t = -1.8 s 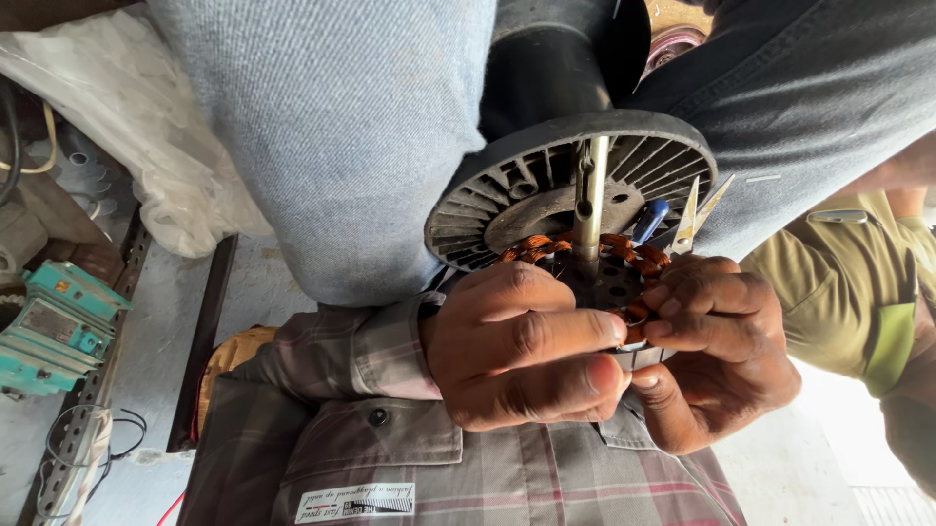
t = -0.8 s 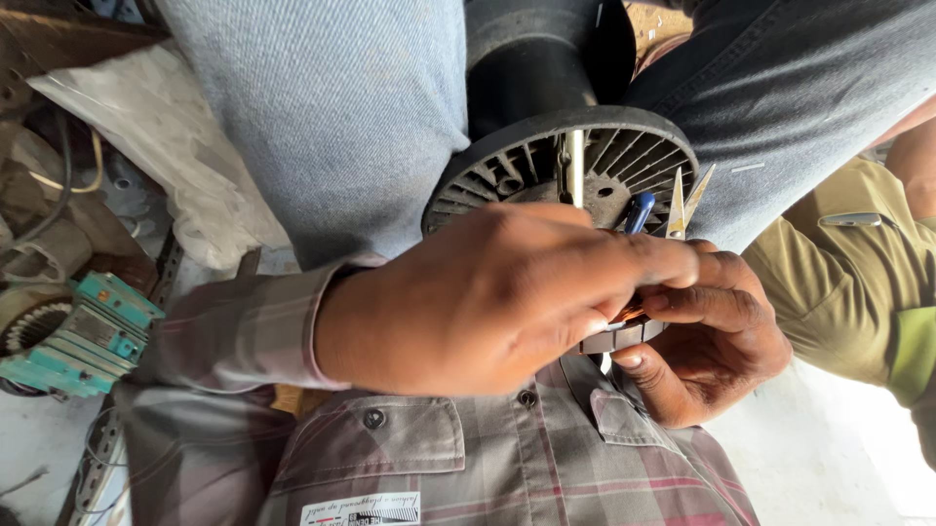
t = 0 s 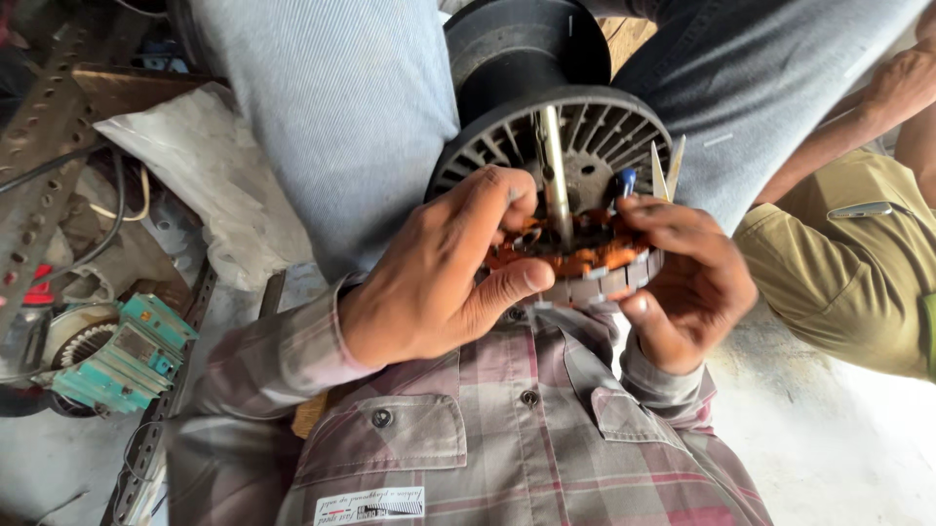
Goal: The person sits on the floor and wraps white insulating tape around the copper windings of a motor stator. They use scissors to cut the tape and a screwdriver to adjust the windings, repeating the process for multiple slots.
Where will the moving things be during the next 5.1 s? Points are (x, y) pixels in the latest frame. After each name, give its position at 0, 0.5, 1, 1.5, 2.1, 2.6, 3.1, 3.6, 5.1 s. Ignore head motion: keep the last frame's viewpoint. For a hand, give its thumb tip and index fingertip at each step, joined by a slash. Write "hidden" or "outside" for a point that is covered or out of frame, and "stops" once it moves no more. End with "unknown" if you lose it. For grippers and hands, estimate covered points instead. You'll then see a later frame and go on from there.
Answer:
copper-wound motor stator with shaft: (570, 256) (559, 302) (549, 208) (547, 267) (545, 234) (548, 182) (546, 187) (541, 190) (521, 204)
blue-handled screwdriver: (626, 191) (626, 191) (626, 191) (626, 191) (665, 208) (700, 222) (690, 203) (645, 206) (596, 215)
left hand: (554, 267)/(537, 206) (576, 384)/(545, 267) (541, 252)/(554, 254) (554, 298)/(577, 246) (516, 262)/(508, 239) (528, 254)/(510, 236) (529, 268)/(508, 252) (658, 193)/(646, 71) (482, 235)/(478, 227)
right hand: (627, 293)/(655, 236) (623, 326)/(641, 289) (613, 294)/(626, 284) (585, 261)/(611, 252) (651, 263)/(651, 264) (638, 235)/(640, 226) (629, 229)/(628, 229) (605, 250)/(624, 245) (615, 307)/(615, 310)

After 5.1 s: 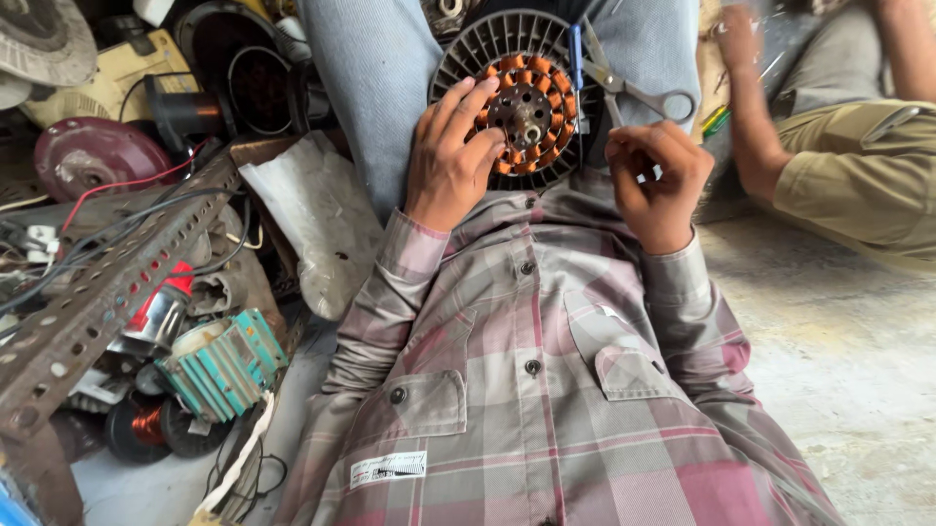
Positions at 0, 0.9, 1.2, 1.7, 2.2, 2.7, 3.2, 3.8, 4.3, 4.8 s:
copper-wound motor stator with shaft: (521, 114) (519, 111) (517, 114) (520, 115) (514, 114) (515, 117) (519, 115) (522, 138) (510, 129) (527, 147)
left hand: (497, 144)/(493, 140) (508, 164)/(494, 153) (523, 160)/(509, 140) (513, 170)/(506, 162) (512, 177)/(508, 157) (508, 191)/(505, 193) (528, 147)/(530, 110) (485, 64)/(507, 78) (475, 62)/(498, 75) (486, 79)/(505, 90)
right hand: (619, 148)/(614, 136) (525, 163)/(528, 154) (564, 189)/(571, 188) (536, 152)/(536, 147) (541, 189)/(549, 166) (604, 148)/(614, 151) (578, 163)/(579, 162) (576, 138)/(584, 103) (555, 129)/(563, 88) (575, 137)/(584, 101)

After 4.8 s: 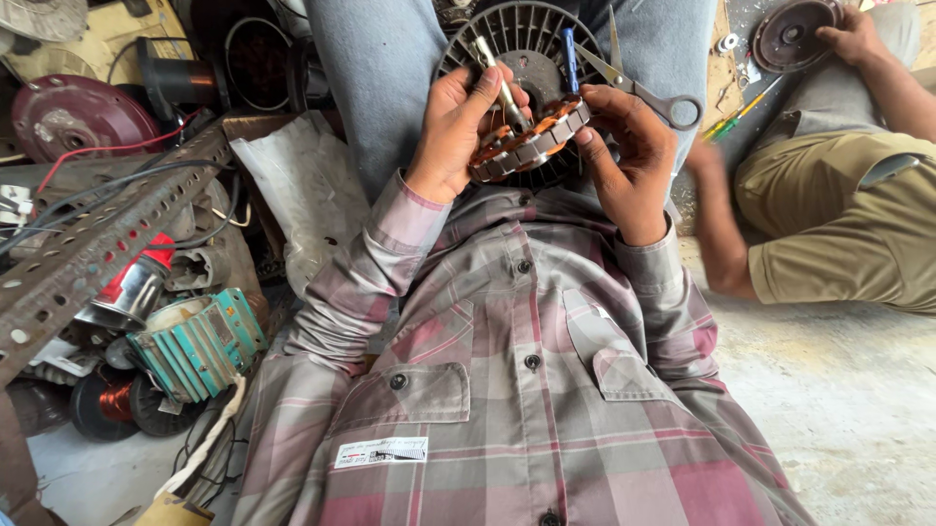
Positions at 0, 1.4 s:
left hand: (494, 65)/(511, 78) (536, 171)/(539, 137)
right hand: (580, 133)/(592, 95) (654, 188)/(676, 165)

